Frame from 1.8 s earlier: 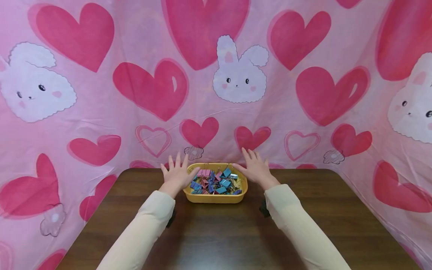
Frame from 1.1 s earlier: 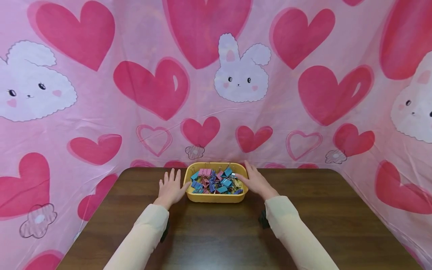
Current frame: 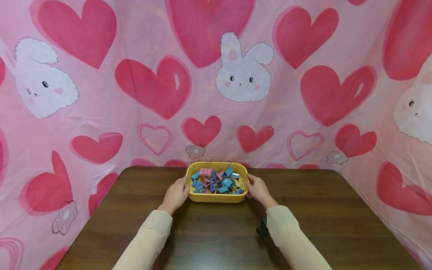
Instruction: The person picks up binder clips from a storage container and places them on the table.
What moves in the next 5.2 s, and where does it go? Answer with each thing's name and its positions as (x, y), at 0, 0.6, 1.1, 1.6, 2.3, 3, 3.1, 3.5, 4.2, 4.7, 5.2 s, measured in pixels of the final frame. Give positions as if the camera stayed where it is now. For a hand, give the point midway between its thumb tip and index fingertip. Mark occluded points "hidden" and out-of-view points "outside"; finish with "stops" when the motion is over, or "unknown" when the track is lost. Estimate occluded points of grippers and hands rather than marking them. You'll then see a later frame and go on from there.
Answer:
yellow plastic tray: (217, 183) (217, 184) (217, 188) (216, 194) (215, 205) (212, 217) stops
teal binder clip: (228, 172) (228, 173) (229, 176) (229, 181) (228, 191) (226, 201) stops
pink binder clip: (220, 174) (220, 175) (220, 179) (220, 184) (218, 194) (216, 204) stops
teal binder clip: (227, 182) (227, 184) (227, 188) (227, 195) (226, 206) (224, 217) stops
teal binder clip: (223, 189) (222, 191) (222, 196) (222, 202) (221, 215) (218, 227) stops
left hand: (187, 182) (186, 183) (186, 188) (184, 194) (179, 207) (174, 221) (174, 222) (174, 222) (173, 209) (176, 206) (176, 206)
right hand: (246, 180) (247, 182) (247, 186) (248, 193) (249, 204) (248, 217) (248, 217) (248, 217) (248, 213) (244, 195) (228, 196)

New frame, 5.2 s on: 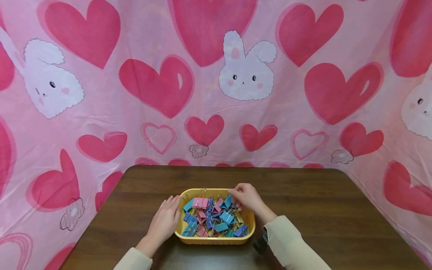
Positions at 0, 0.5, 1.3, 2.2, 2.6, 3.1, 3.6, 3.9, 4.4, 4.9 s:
teal binder clip: (228, 201) (228, 202) (226, 196) (248, 179) (255, 182) (258, 190) stops
right hand: (231, 195) (229, 196) (235, 192) (260, 175) (266, 178) (267, 185) (269, 183) (259, 177) (232, 189) (220, 196)

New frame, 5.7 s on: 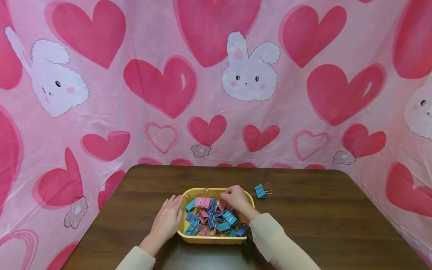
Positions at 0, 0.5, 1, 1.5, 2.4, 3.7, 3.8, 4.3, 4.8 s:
pink binder clip: (223, 204) (221, 203) (225, 197) (247, 189) (265, 203) hidden hidden hidden (265, 203)
right hand: (222, 201) (229, 200) (235, 193) (259, 186) (276, 200) (247, 203) (243, 206) (237, 213) (236, 217)

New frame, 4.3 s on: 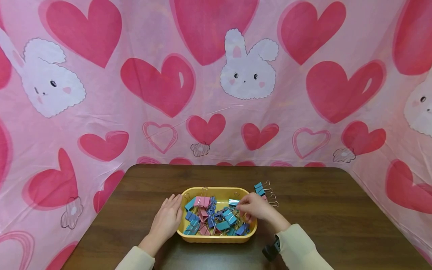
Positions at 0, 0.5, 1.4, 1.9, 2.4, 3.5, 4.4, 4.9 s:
teal binder clip: (229, 217) (228, 220) (263, 212) (270, 219) stops
right hand: (237, 212) (236, 216) (274, 212) (278, 219) (277, 217) (253, 200) (229, 215) (231, 216)

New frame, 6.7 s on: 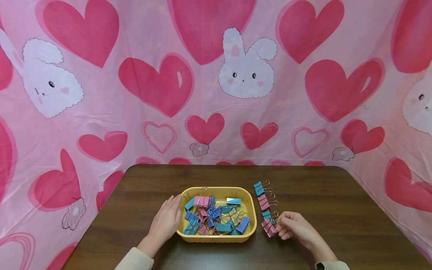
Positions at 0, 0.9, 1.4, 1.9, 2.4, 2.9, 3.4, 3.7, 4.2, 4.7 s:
teal binder clip: (223, 227) (223, 227) (223, 227) (223, 227) (223, 227) (223, 227) (223, 228) (224, 226) (228, 213) (250, 187)
right hand: (279, 226) (288, 239) (289, 235) (277, 205) (244, 204) (223, 216) (220, 223) (223, 220) (233, 207) (260, 184)

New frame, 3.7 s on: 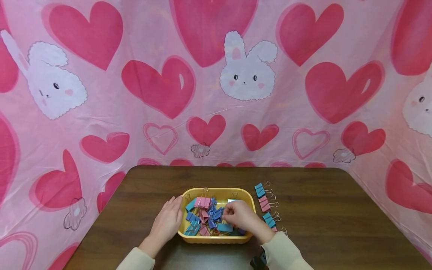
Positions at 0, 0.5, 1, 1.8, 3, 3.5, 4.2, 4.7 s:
teal binder clip: (225, 227) (229, 214) (250, 188) (278, 184) (279, 191) stops
right hand: (224, 221) (234, 208) (261, 185) (290, 183) (291, 175) (259, 174) (230, 201) (225, 208)

